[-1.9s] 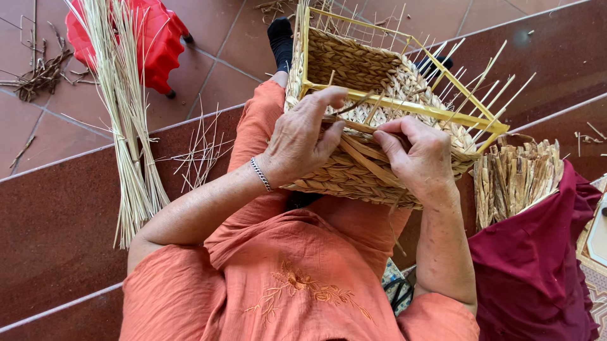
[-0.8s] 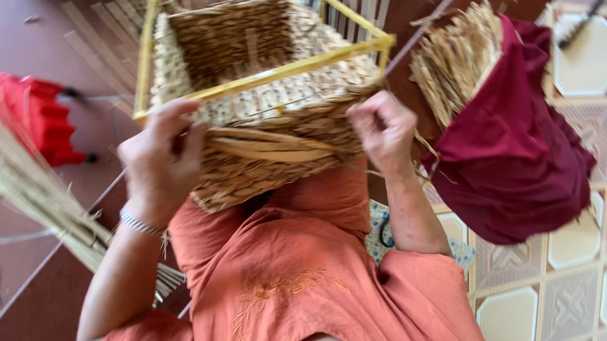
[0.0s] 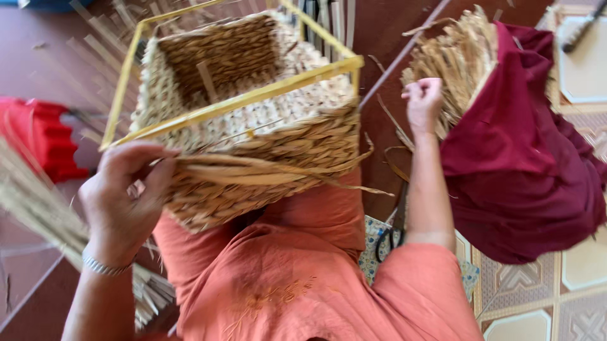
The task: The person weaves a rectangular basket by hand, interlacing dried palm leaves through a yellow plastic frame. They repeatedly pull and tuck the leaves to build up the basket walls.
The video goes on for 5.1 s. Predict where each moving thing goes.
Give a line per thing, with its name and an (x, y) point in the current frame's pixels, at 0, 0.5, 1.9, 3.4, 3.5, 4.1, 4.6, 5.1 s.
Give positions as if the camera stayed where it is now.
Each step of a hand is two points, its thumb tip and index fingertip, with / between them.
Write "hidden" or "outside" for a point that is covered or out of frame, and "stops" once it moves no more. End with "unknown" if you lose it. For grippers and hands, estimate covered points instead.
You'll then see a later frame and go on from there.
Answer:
woven basket with yellow frame: (247, 114) (218, 105) (220, 100) (238, 103) (242, 101) (229, 102) (231, 99) (236, 101)
dried palm leaf strip: (417, 93) (216, 135) (248, 119) (296, 120) (300, 115) (282, 115) (284, 109) hidden
left hand: (169, 156)/(159, 145) (177, 157)/(173, 153) (211, 139)/(216, 105) (221, 115)/(216, 92) (225, 117)/(224, 92) (238, 153)/(239, 110) (240, 137)/(235, 109) (237, 120)/(231, 99)
right hand: (412, 74)/(419, 73) (225, 143)/(227, 136) (256, 124)/(255, 110) (312, 149)/(324, 135) (276, 157)/(282, 132) (263, 135)/(254, 125) (261, 115)/(266, 106) (289, 121)/(308, 113)

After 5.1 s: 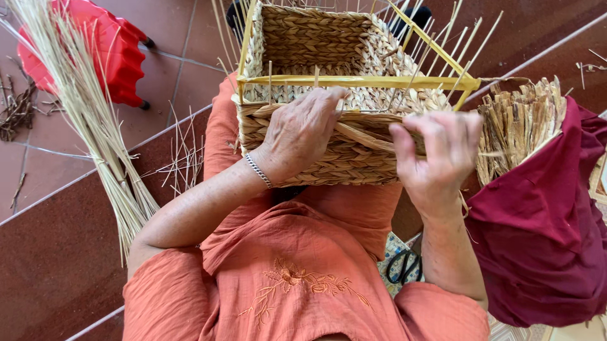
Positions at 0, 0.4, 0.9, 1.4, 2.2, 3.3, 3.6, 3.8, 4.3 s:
left hand: (334, 112)/(341, 93) (344, 121)/(340, 113) (335, 135)/(346, 122) (324, 154)/(342, 131) (335, 115)/(353, 119) (313, 84)/(300, 72) (315, 63)/(299, 48) (314, 74)/(328, 58) (321, 80)/(323, 77)
right hand: (381, 129)/(402, 128) (382, 173)/(391, 158) (461, 173)/(469, 166) (346, 138)/(344, 126) (346, 135)/(352, 126) (361, 147)/(359, 131) (347, 137)/(348, 126) stops

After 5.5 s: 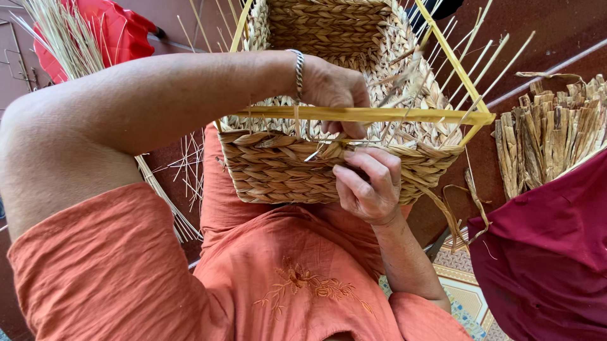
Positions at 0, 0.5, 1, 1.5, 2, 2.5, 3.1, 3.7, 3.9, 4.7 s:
woven basket with yellow frame: (337, 106) (336, 109) (331, 109) (326, 115) (314, 114) (320, 107) (334, 106) (328, 111) (330, 108) (336, 107)
left hand: (364, 138)/(351, 139) (369, 128)/(367, 122) (365, 145)/(382, 149) (234, 67)/(238, 51) (243, 86)/(239, 100) (249, 51)/(238, 68) (356, 121)/(356, 100) (360, 154)/(365, 132) (374, 130)/(378, 100) (385, 117)/(385, 98)
right hand: (339, 163)/(337, 166) (340, 184)/(343, 186) (393, 158)/(402, 141) (372, 178)/(380, 174) (319, 134)/(346, 133) (427, 178)/(438, 180) (404, 179)/(417, 181) (395, 142)/(403, 138) (402, 133)/(418, 130) (395, 171)/(413, 164)

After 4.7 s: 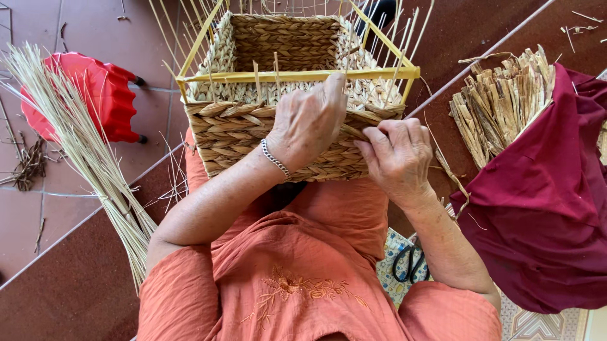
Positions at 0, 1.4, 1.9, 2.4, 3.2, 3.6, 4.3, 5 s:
woven basket with yellow frame: (294, 97) (303, 101) (320, 106) (325, 106) (301, 99) stops
dried palm leaf strip: hidden hidden hidden (482, 135) (426, 125) (407, 128) (408, 122) (415, 113)
left hand: (338, 99)/(334, 83) (328, 134)/(335, 126) (336, 124)/(332, 122) (344, 130)/(348, 121) (332, 125)/(339, 117) (335, 138)/(332, 131) (345, 101)/(353, 77) (367, 117)/(372, 95)
right hand: (356, 143)/(369, 132) (365, 115)/(391, 116) (462, 129)/(465, 128) (473, 125)/(473, 125) (442, 131)/(449, 126) (354, 119)/(372, 121) (363, 136)/(373, 128) (388, 109)/(396, 99)

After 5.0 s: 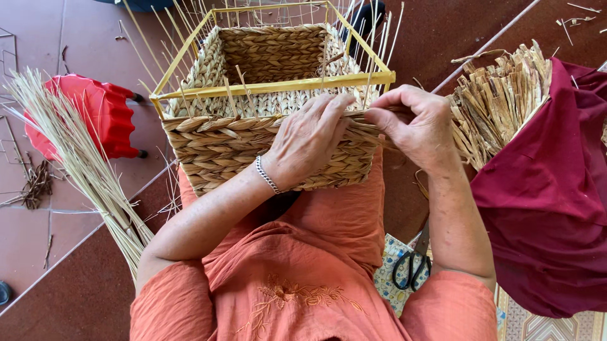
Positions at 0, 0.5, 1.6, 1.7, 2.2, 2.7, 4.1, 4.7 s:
dried palm leaf strip: (394, 116) (396, 123) (407, 105) (404, 103) (394, 121) (399, 145) hidden hidden
left hand: (345, 122)/(347, 100) (338, 111)/(342, 78) (366, 120)/(369, 99) (363, 128)/(369, 108) (357, 108)/(359, 95) (357, 115)/(378, 96) (359, 135)/(367, 102) (358, 150)/(370, 132)
right hand: (366, 112)/(375, 102) (380, 122)/(397, 116) (394, 105)/(396, 94) (389, 114)/(394, 102) (393, 117)/(406, 112) (392, 156)/(400, 137) (385, 91)/(400, 93) (399, 80)/(389, 95)

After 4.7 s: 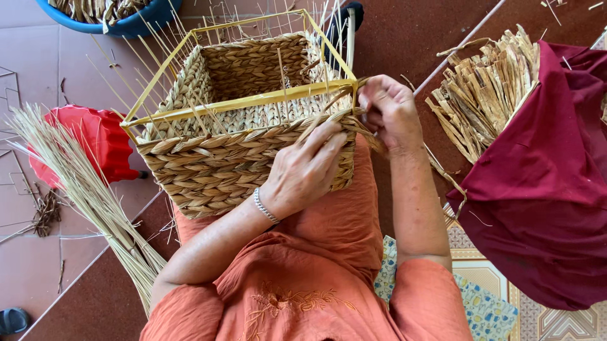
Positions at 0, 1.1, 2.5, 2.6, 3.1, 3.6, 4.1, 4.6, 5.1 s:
woven basket with yellow frame: (249, 121) (250, 122) (204, 118) (196, 112) (192, 120) (259, 101) (241, 94) (222, 94) (226, 94)
left hand: (335, 153)/(343, 134) (349, 128)/(335, 118) (205, 97)/(195, 112) (182, 107)/(174, 127) (96, 140)/(99, 150) (144, 135)/(149, 133) (152, 123)/(142, 118) (169, 124)/(165, 113) (159, 123)/(149, 114)
right hand: (371, 79)/(365, 94) (389, 117)/(389, 120) (321, 78)/(319, 77) (307, 62)/(313, 57) (291, 28)/(285, 33) (358, 53)/(372, 42) (246, 85)/(247, 73) (175, 82)/(174, 76) (193, 80)/(200, 82)

